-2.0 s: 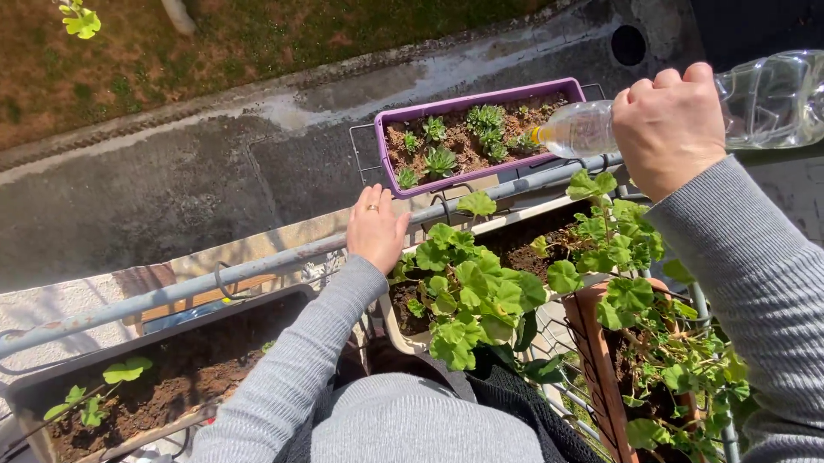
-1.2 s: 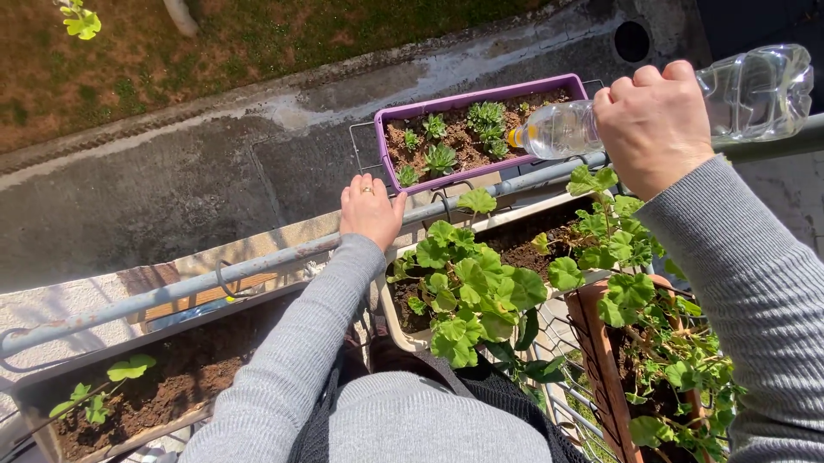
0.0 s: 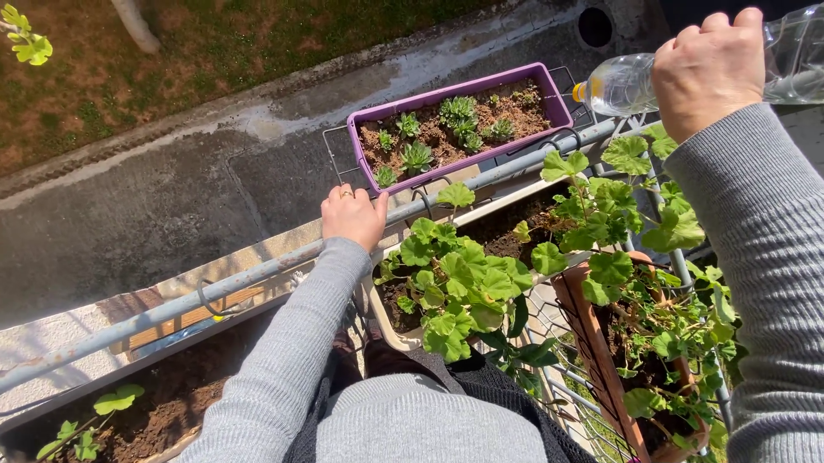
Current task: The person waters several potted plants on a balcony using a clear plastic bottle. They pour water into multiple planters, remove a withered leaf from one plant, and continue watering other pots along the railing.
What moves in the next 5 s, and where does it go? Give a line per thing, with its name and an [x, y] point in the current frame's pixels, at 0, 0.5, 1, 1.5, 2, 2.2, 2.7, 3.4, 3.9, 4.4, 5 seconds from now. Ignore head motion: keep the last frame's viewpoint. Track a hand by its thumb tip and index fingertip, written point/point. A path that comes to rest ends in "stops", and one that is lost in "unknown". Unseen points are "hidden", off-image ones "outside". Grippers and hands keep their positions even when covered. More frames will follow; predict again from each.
clear plastic bottle with yellow cap: [725, 72] [712, 67] [754, 61] [760, 57] [719, 55] [728, 50] [703, 55] [604, 65] [598, 69] [582, 72] [621, 56]
right hand: [688, 65]/[685, 68] [669, 61]/[666, 58] [727, 49]/[718, 65] [711, 59]/[719, 62] [678, 56]/[674, 56] [686, 53]/[684, 52] [655, 63]/[654, 62] [561, 85]/[568, 85] [559, 92]/[559, 87] [543, 91]/[544, 89] [572, 68]/[573, 69]

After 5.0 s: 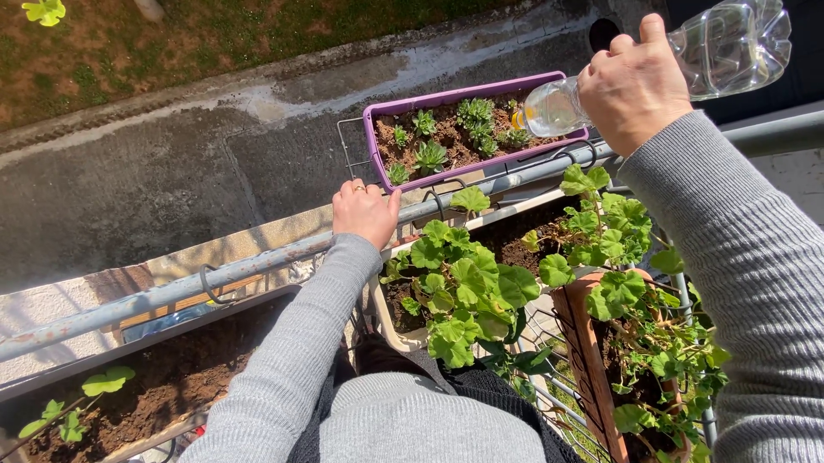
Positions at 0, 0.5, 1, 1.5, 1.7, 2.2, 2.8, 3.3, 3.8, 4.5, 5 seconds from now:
clear plastic bottle with yellow cap: [659, 77] [645, 83] [633, 88] [639, 86] [656, 81] [606, 87] [586, 100] [586, 103] [587, 103] [596, 78] [595, 68]
right hand: [607, 85]/[607, 85] [597, 87]/[595, 87] [588, 87]/[589, 97] [597, 77]/[596, 89] [606, 72]/[608, 80] [563, 81]/[564, 96] [548, 97]/[548, 112] [546, 99]/[547, 115] [546, 99]/[548, 118] [553, 79]/[555, 88] [550, 75]/[552, 79]

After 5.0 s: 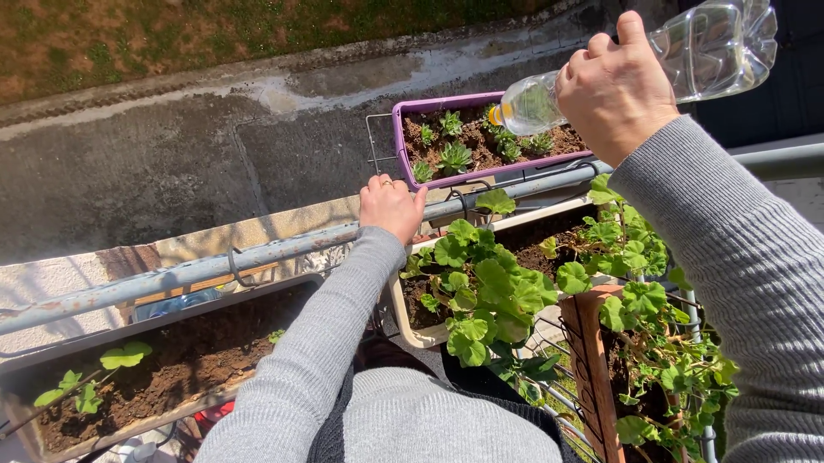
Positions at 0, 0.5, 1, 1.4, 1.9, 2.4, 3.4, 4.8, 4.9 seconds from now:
clear plastic bottle with yellow cap: [640, 77] [646, 74] [675, 70] [685, 94] [661, 95] [710, 77] [807, 78] [821, 93] [818, 89]
right hand: [593, 81]/[595, 84] [592, 69]/[595, 75] [622, 65]/[624, 71] [634, 102]/[635, 99] [616, 101]/[622, 109] [667, 63]/[669, 82] [762, 70]/[762, 71] [777, 85]/[771, 87] [777, 79]/[771, 83]

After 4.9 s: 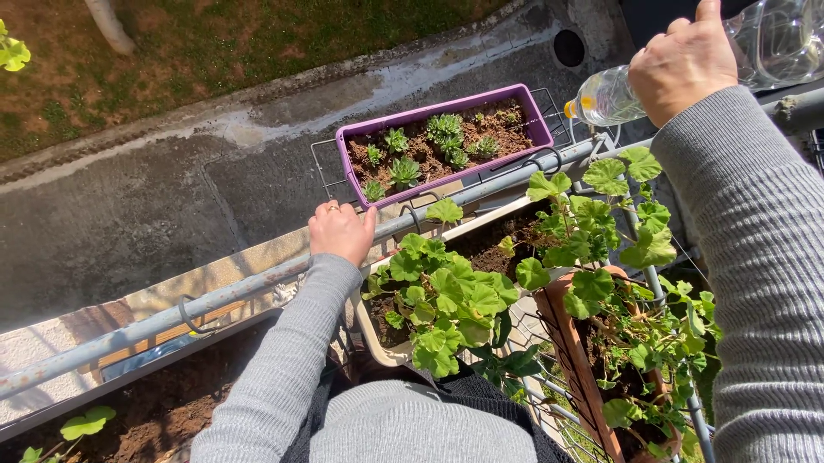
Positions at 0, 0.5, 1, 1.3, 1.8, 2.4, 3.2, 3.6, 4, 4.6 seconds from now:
clear plastic bottle with yellow cap: [707, 69] [741, 51] [715, 54] [692, 59] [711, 70] [703, 74] [694, 79] [678, 78] [661, 70] [643, 80]
right hand: [670, 65]/[667, 68] [722, 54]/[711, 55] [686, 48]/[680, 47] [649, 51]/[650, 60] [671, 61]/[671, 70] [665, 67]/[664, 74] [645, 85]/[645, 84] [631, 87]/[636, 85] [619, 76]/[624, 72] [613, 72]/[617, 83]

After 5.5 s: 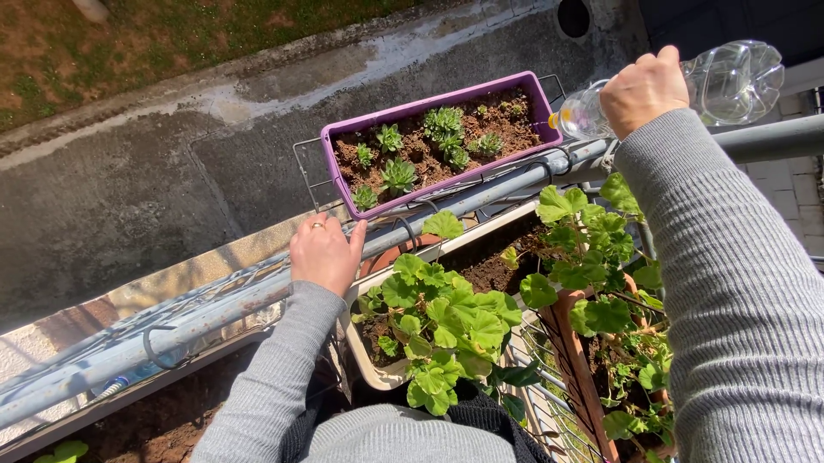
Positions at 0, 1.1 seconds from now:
clear plastic bottle with yellow cap: [671, 96] [660, 78]
right hand: [631, 94]/[641, 112] [612, 93]/[625, 93]

